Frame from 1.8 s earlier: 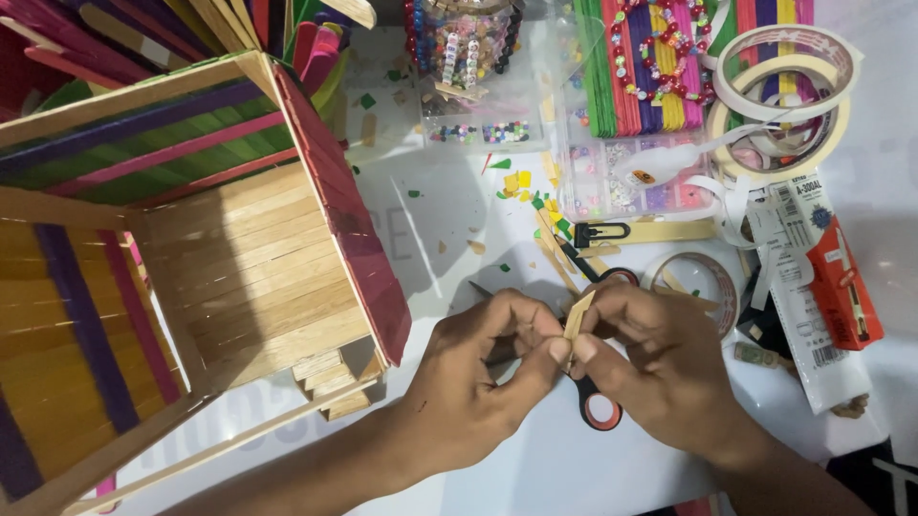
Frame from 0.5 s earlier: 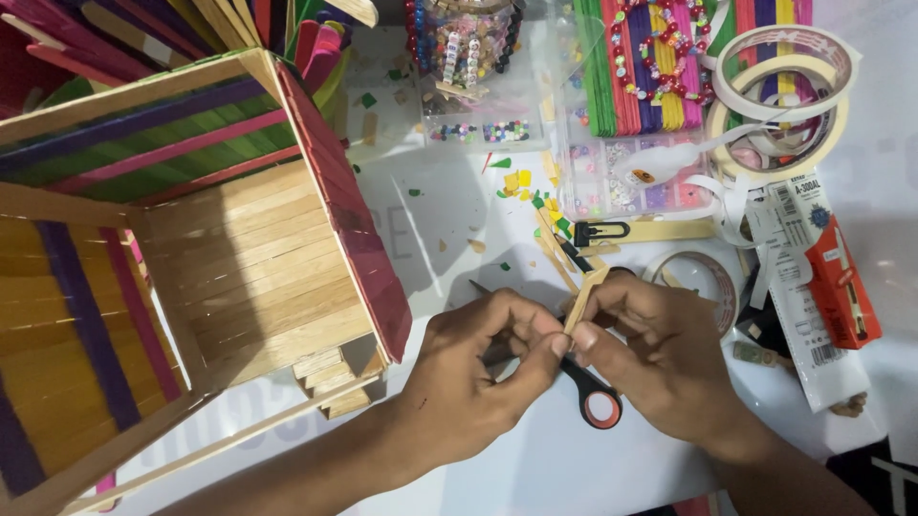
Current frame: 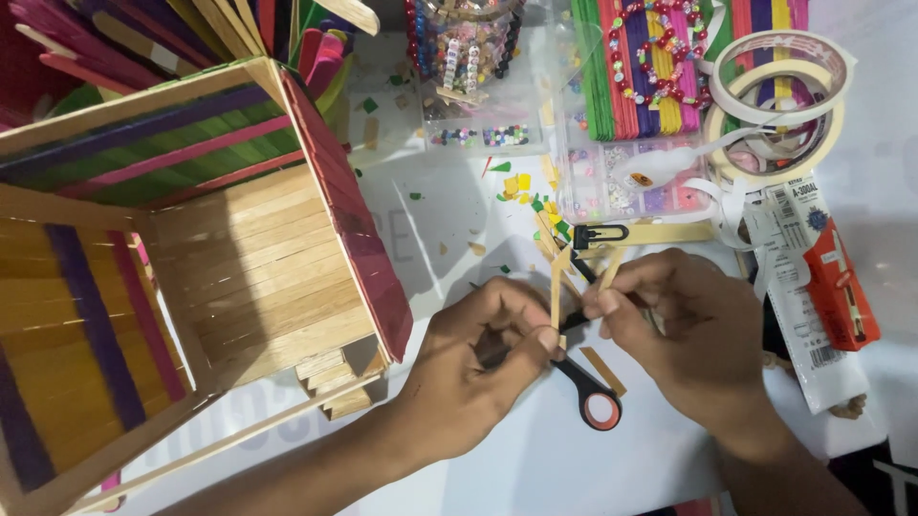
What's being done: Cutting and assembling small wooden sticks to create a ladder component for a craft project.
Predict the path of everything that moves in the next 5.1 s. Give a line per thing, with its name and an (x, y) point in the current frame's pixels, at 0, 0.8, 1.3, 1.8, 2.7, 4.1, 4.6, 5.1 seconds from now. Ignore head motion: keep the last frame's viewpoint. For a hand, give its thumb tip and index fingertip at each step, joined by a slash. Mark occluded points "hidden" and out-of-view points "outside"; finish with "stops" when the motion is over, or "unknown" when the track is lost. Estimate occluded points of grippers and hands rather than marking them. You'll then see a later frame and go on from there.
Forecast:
thin wooden stick strip: (611, 269) (565, 303) (554, 307) (553, 316) (567, 317) (652, 270) (648, 266) (660, 261)
short wooden stick strip: (556, 294) (509, 282) (480, 275) stops
left hand: (553, 333)/(541, 340) (536, 324)/(522, 315) (528, 321)/(536, 325) (530, 329)/(539, 319) (520, 333)/(550, 302) (539, 368)/(542, 358) (500, 358)/(515, 316) (461, 392)/(476, 341)
right hand: (599, 294)/(606, 299) (620, 285)/(616, 306) (608, 298)/(607, 317) (606, 305)/(602, 336) (604, 319)/(610, 328) (663, 302)/(658, 306) (659, 301)/(652, 308) (669, 291)/(667, 301)

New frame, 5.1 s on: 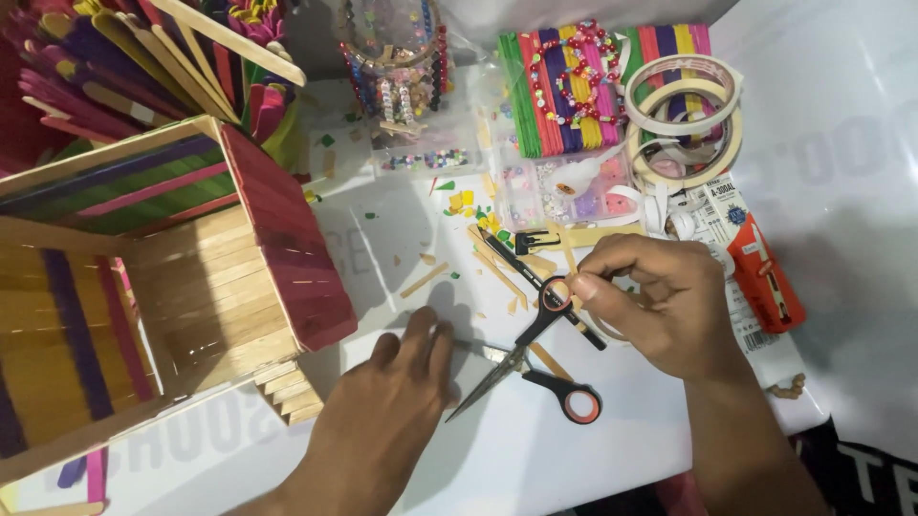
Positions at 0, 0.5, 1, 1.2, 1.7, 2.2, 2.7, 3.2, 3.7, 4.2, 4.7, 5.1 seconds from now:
pointed wooden stick: hidden hidden (518, 359) (518, 288) (502, 300) (501, 308) (495, 309) (504, 292) (508, 296) (518, 299) (529, 287) (527, 291)
thin wooden stick strip: (569, 254) (570, 255) (546, 270) (566, 275) (521, 303) hidden hidden hidden hidden hidden hidden hidden
left hand: (424, 392)/(434, 342) (395, 386)/(414, 370) (511, 355)/(514, 359) (513, 290)/(516, 279) (497, 309)/(511, 295) (500, 317)/(502, 297) (499, 319)/(496, 299) (480, 303)/(469, 297) (492, 308)/(496, 287) (464, 302)/(505, 285) (490, 312)/(508, 282) (473, 311)/(510, 285)
right hand: (578, 279)/(579, 288) (580, 283)/(583, 290) (560, 296)/(561, 290) (570, 304)/(567, 300) (535, 318)/(543, 312) (533, 313)/(536, 303) (529, 311)/(538, 304) (579, 276)/(570, 258) (557, 285)/(559, 272) (570, 281)/(574, 272) (582, 273)/(588, 257) (580, 272)/(588, 260)

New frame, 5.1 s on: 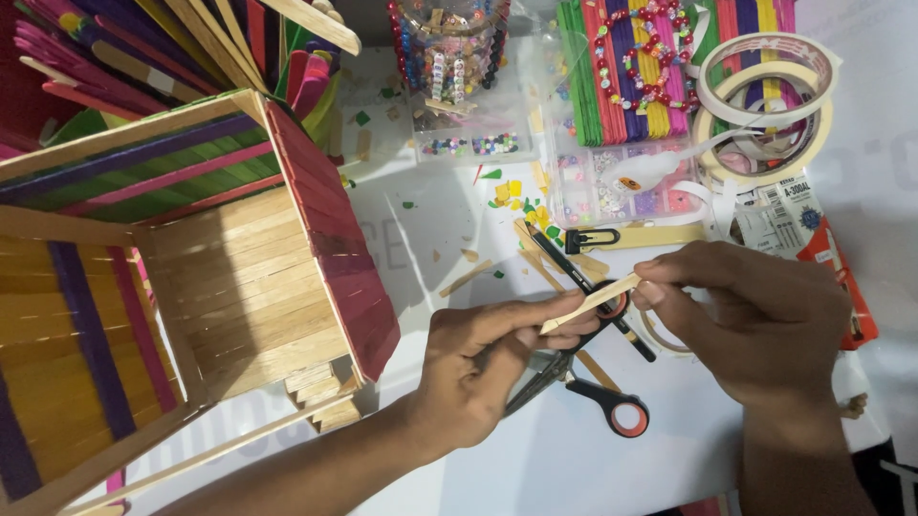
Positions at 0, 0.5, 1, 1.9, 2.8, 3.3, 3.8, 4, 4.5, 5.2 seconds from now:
black and red scissors: (561, 367) (561, 367) (561, 367) (654, 387) (678, 397) (678, 402) (677, 400) (677, 400) (681, 396) (672, 386)
pointed wooden stick: (591, 302) (595, 319) (577, 298) (575, 299) (626, 365) (623, 364) (625, 365) (628, 368) (629, 367) (624, 358)
left hand: (533, 326)/(578, 299) (572, 338)/(580, 318) (556, 323)/(561, 314) (551, 327)/(557, 317) (609, 384)/(611, 383) (607, 382)/(611, 381) (608, 386)/(610, 390) (609, 389)/(609, 396) (611, 392)/(613, 396) (606, 381)/(610, 390)
right hand: (647, 282)/(659, 269) (617, 305)/(622, 307) (644, 416)/(611, 367) (716, 446)/(680, 379) outside/(695, 367) (720, 511)/(696, 453) (725, 506)/(673, 366) (748, 502)/(674, 364) (723, 509)/(649, 378) (722, 505)/(634, 396)

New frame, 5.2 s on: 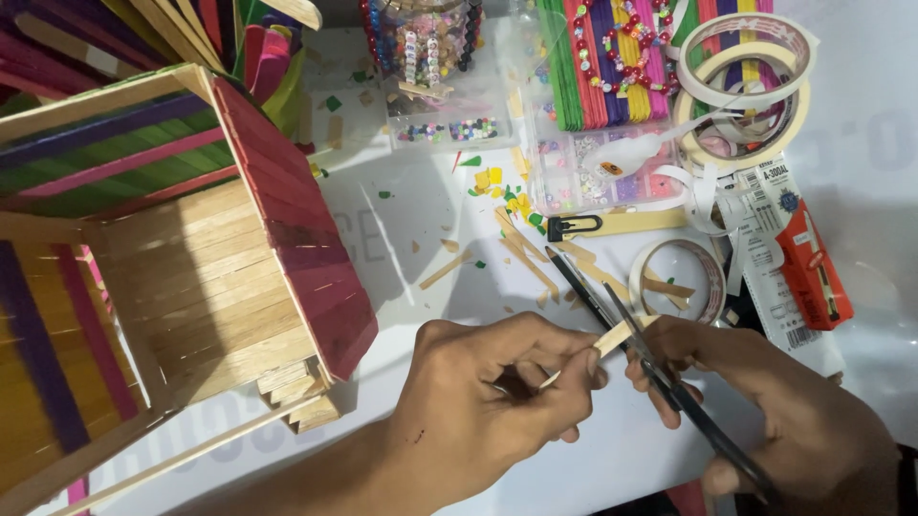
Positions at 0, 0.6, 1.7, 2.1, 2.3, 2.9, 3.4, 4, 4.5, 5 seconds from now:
black and red scissors: (657, 370) (643, 345) (633, 328) (632, 330) (633, 330) (633, 329) (636, 343) (637, 346) stops
pointed wooden stick: (608, 343) (588, 324) (579, 305) (581, 309) (581, 309) (579, 315) (587, 325) stops
left hand: (590, 367)/(595, 375) (572, 341)/(580, 331) (564, 332)/(570, 325) (567, 332)/(567, 329) (567, 332)/(567, 327) (566, 329)/(564, 320) (565, 337)/(568, 313) (566, 334)/(568, 333) (563, 337)/(569, 322) (565, 336)/(571, 324)
right hand: (709, 488)/(619, 381) (720, 437)/(653, 315) (691, 417)/(621, 307) (704, 408)/(600, 335) (713, 415)/(612, 325) (643, 439)/(633, 310) (641, 438)/(638, 304) (645, 449)/(638, 313) (645, 457)/(635, 317) (653, 464)/(636, 321)

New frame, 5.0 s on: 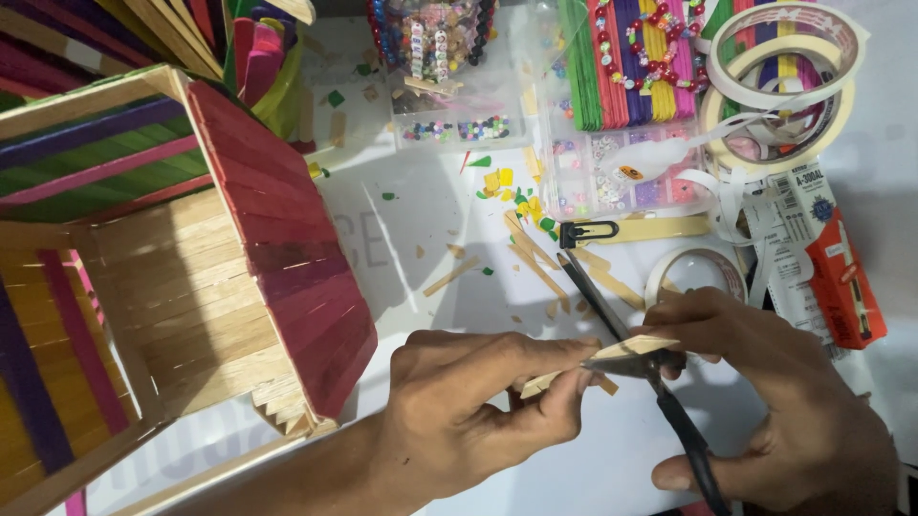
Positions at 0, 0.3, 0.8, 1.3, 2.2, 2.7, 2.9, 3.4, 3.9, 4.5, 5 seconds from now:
black and red scissors: (648, 368) (650, 371) (649, 366) (647, 364) (646, 365) (695, 376) (780, 274) (789, 252) (875, 245) (862, 237) (630, 378)
pointed wooden stick: (602, 358) (603, 359) (604, 356) (601, 354) (605, 354) (594, 323) (595, 327) (620, 331) (643, 306) (627, 287) (624, 301)
left hand: (575, 362)/(583, 352) (570, 361)/(584, 351) (574, 361)/(584, 350) (580, 359)/(580, 354) (586, 370)/(586, 357) (569, 351)/(578, 329) (572, 352)/(580, 335) (592, 359)/(600, 351) (582, 353)/(584, 347) (565, 341)/(562, 338) (570, 355)/(561, 350)
right hand: (663, 487)/(651, 337) (667, 491)/(650, 337) (657, 485)/(648, 336) (650, 477)/(650, 333) (714, 508)/(634, 385) (721, 495)/(656, 359) (662, 346)/(695, 292) (647, 320)/(710, 294) (710, 277)/(776, 271) (725, 300)/(755, 262) (635, 515)/(616, 390)

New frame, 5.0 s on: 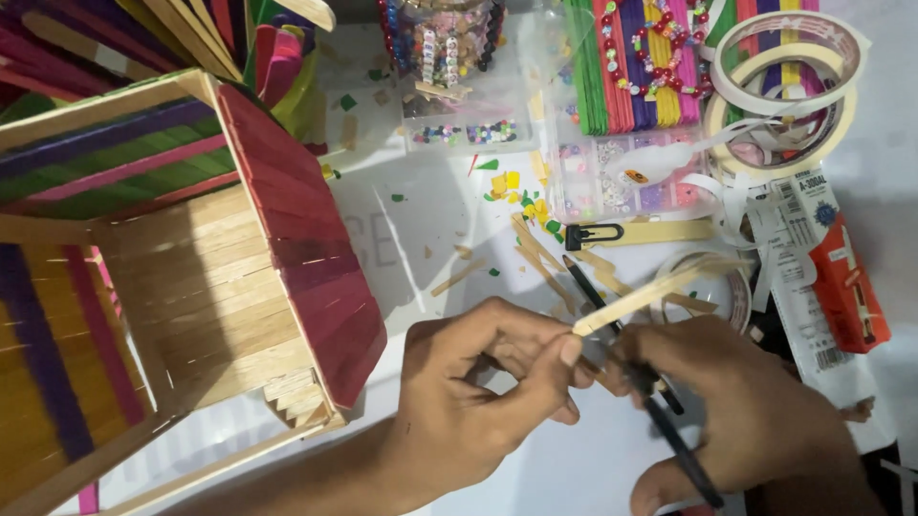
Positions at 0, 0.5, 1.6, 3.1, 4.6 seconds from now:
black and red scissors: (635, 380) (622, 372) (619, 367) (701, 391) (715, 276)
pointed wooden stick: (631, 302) (648, 308) (646, 309) (626, 286) (578, 336)
right hand: (640, 515)/(621, 392) (652, 515)/(581, 380) outside/(585, 382) (704, 452)/(627, 369) (613, 374)/(633, 328)

